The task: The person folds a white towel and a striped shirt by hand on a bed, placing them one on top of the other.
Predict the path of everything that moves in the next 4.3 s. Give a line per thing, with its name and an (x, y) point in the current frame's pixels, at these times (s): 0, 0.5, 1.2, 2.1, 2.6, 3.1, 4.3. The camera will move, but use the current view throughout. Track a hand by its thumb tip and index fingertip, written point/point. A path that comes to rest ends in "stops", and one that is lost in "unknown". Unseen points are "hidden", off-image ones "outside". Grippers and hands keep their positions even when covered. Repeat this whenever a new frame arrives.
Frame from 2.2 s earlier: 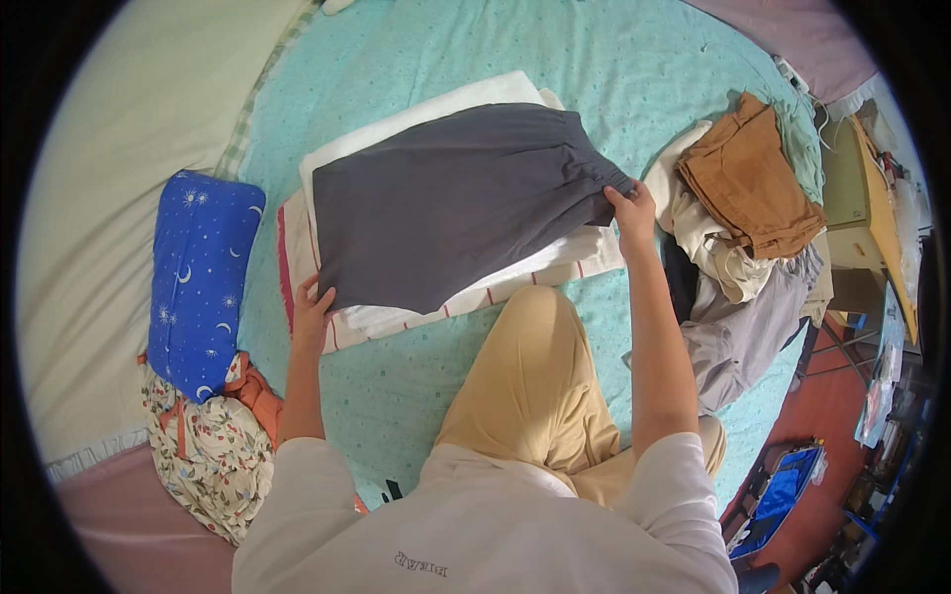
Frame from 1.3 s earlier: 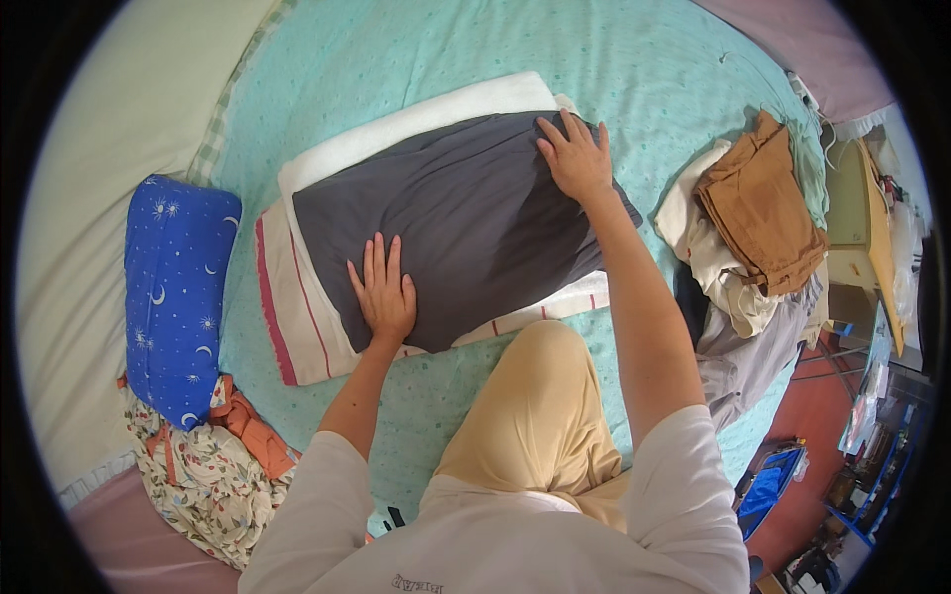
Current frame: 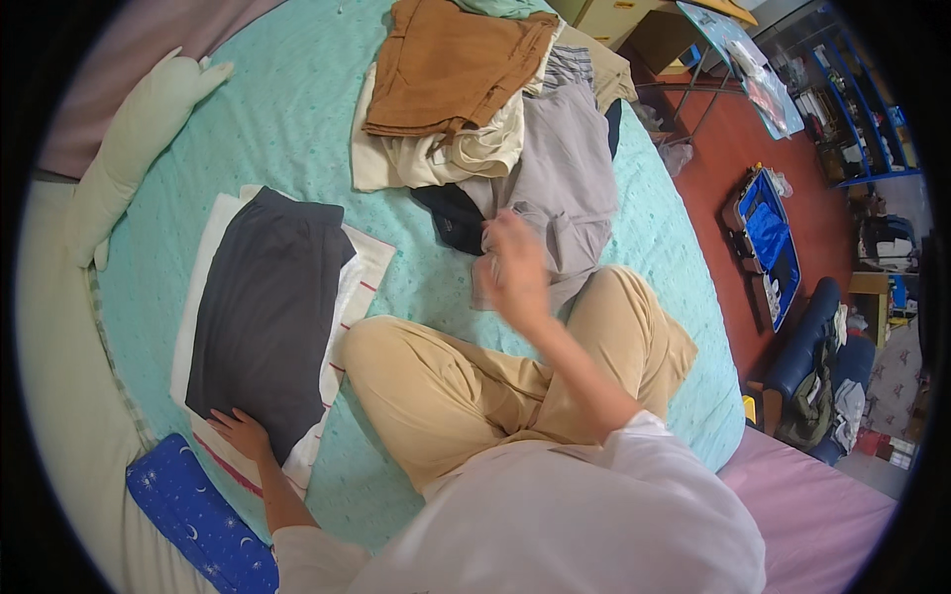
light gray garment: (562, 193) (556, 189) (672, 276) (710, 311) stops
gray striped shirt: (565, 67) (565, 67) (565, 67) (701, 152) (657, 319) (702, 365) (589, 352)
left hand: (234, 408)/(213, 408) (342, 372)/(314, 355) (373, 322)/(359, 314) (373, 324)/(360, 317) (574, 376)/(574, 342) (486, 364)/(489, 355) (408, 395)/(423, 385)
right hand: (489, 262)/(497, 223) (563, 232)/(573, 213) (679, 247)/(691, 236) (794, 184)/(775, 179) (616, 434)/(619, 413) (821, 436)/(827, 416) (745, 379)/(748, 372)

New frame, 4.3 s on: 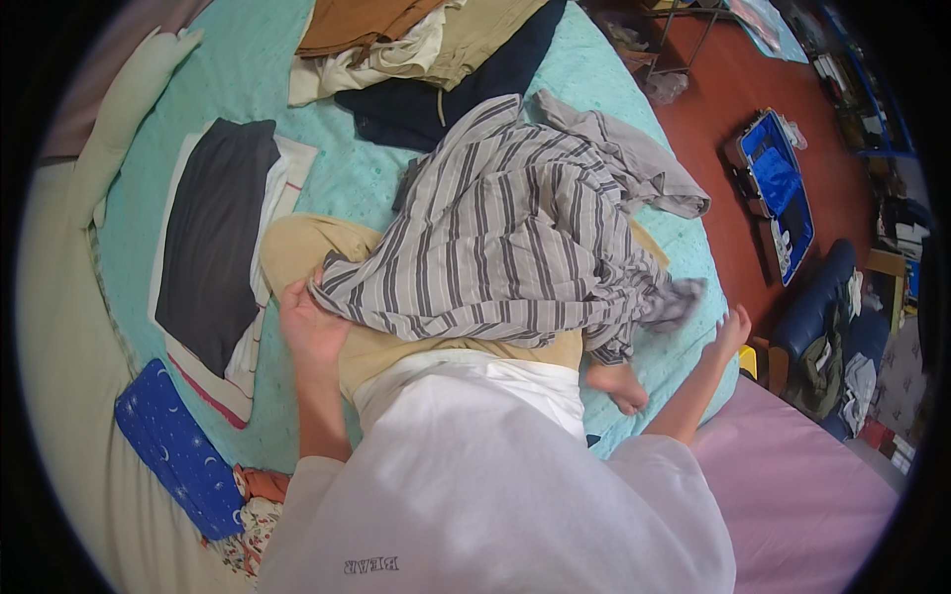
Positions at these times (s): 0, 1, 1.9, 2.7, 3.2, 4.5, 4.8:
gray striped shirt: (505, 238) (513, 252) (467, 231) outside (291, 186) (428, 202) (416, 206)
left hand: (306, 279)/(316, 266) (467, 375)/(481, 349) (283, 260)/(281, 245) unknown
right hand: (735, 309)/(740, 302) (469, 147)/(460, 142) (628, 22)/(613, 27) unknown

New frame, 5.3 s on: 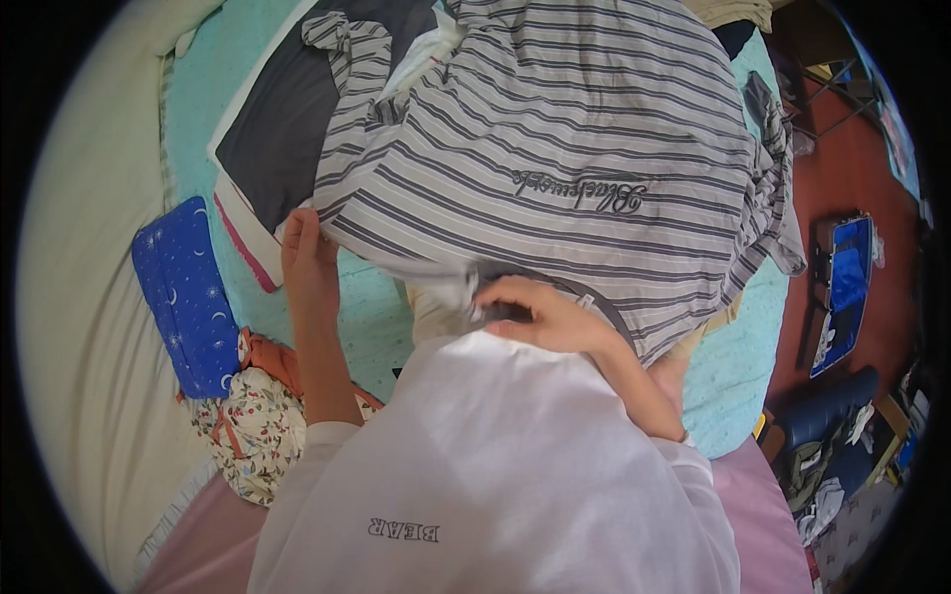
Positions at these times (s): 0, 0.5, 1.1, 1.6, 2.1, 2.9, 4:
gray striped shirt: (572, 134) (571, 134) (563, 136) (577, 142) (582, 142) (590, 127) (607, 133)
left hand: (313, 214)/(323, 211) (352, 207)/(374, 198) (332, 212)/(348, 198) (391, 241)/(400, 241) (373, 241)/(394, 232) (348, 237)/(371, 211) (345, 241)/(365, 212)
right hand: (497, 318)/(487, 284) (484, 350)/(474, 332) (481, 346)/(478, 336) (477, 362)/(470, 320) (709, 325)/(700, 315) (712, 299)/(701, 299) (732, 323)/(722, 314)

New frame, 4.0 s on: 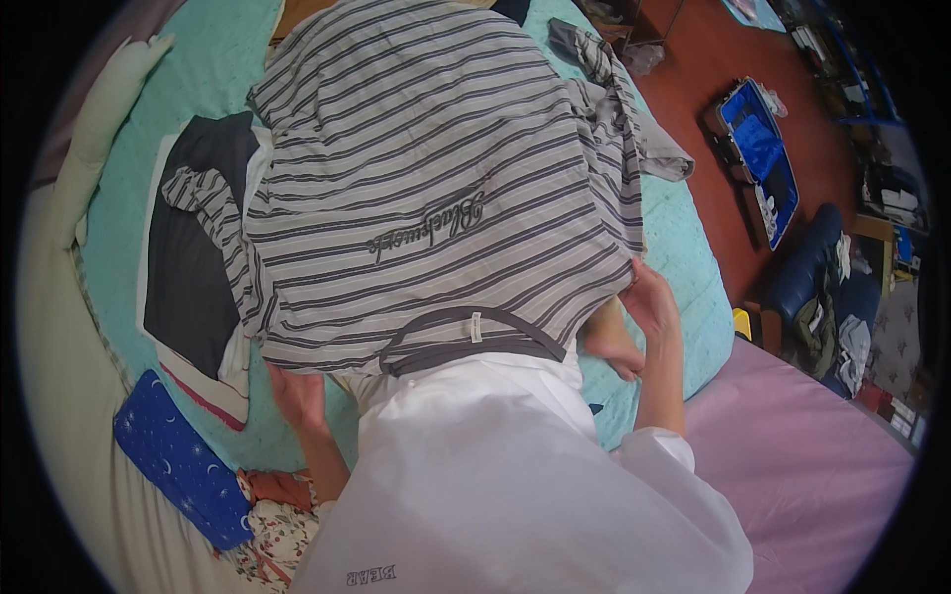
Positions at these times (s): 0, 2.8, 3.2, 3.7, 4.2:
gray striped shirt: (423, 163) hidden (180, 309) (191, 282) (197, 268)

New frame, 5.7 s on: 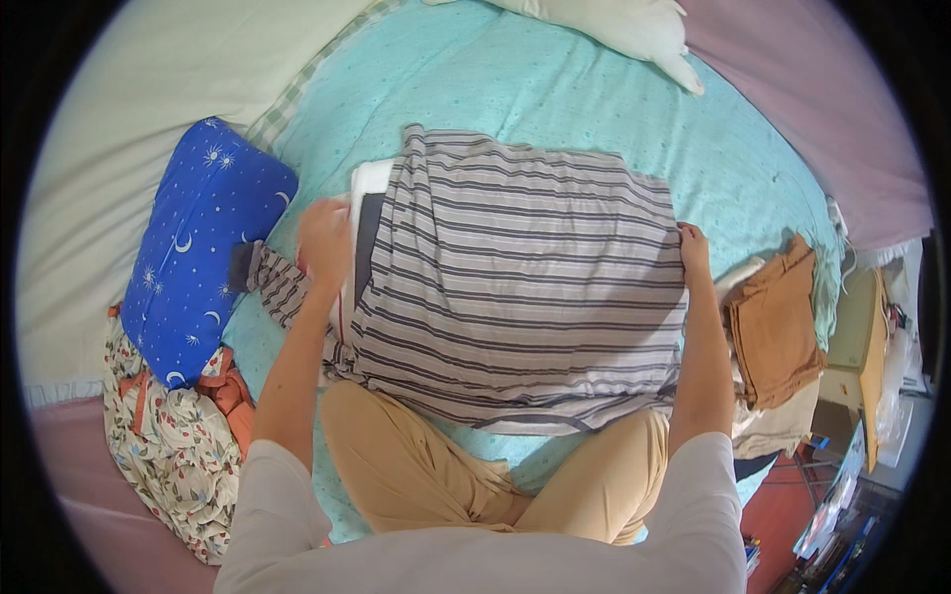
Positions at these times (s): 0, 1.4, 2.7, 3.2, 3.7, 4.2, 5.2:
gray striped shirt: (520, 282) (523, 269) outside (510, 547) (500, 465) (496, 344) (491, 333)
left hand: (345, 216)/(347, 208) (354, 124)/(362, 118) unknown
right hand: (683, 228)/(678, 224) (698, 167)/(701, 168) unknown

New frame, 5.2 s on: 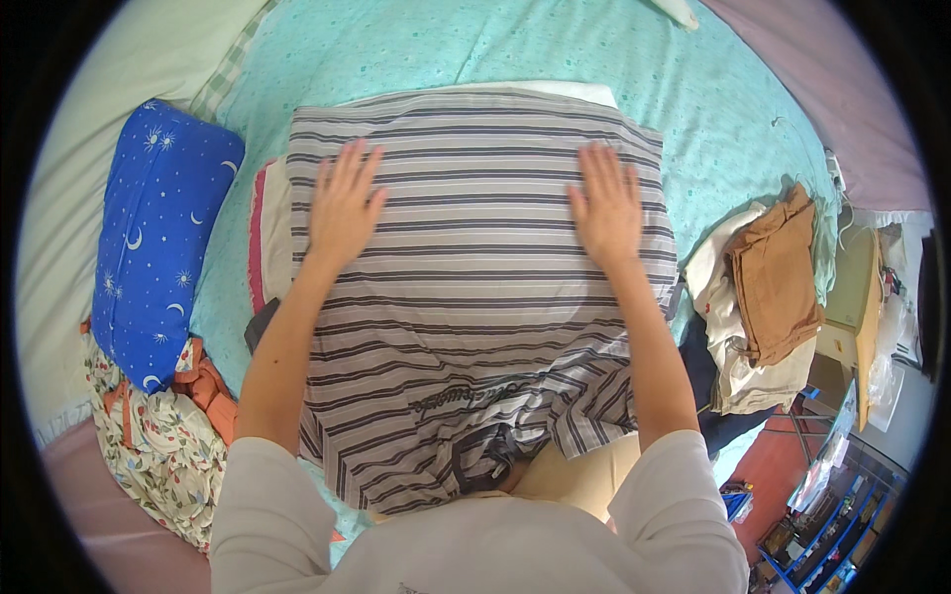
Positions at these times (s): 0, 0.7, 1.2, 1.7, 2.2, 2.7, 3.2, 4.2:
gray striped shirt: (478, 282) (478, 282) (478, 282) (478, 282) (478, 282) (476, 318) (480, 335) (491, 330)
left hand: (386, 189)/(386, 148) (379, 143)/(377, 109) (379, 256)/(380, 211) (392, 314)/(397, 276) (379, 492)/(368, 464) (294, 501)/(301, 489) (302, 505)/(313, 499) (428, 354)/(414, 315)
right hand: (572, 186)/(589, 149) (619, 147)/(632, 132) (588, 239)/(600, 203) (569, 294)/(573, 259) (631, 413)/(653, 383) (758, 395)/(755, 381) (761, 408)/(756, 401) (613, 343)/(629, 315)

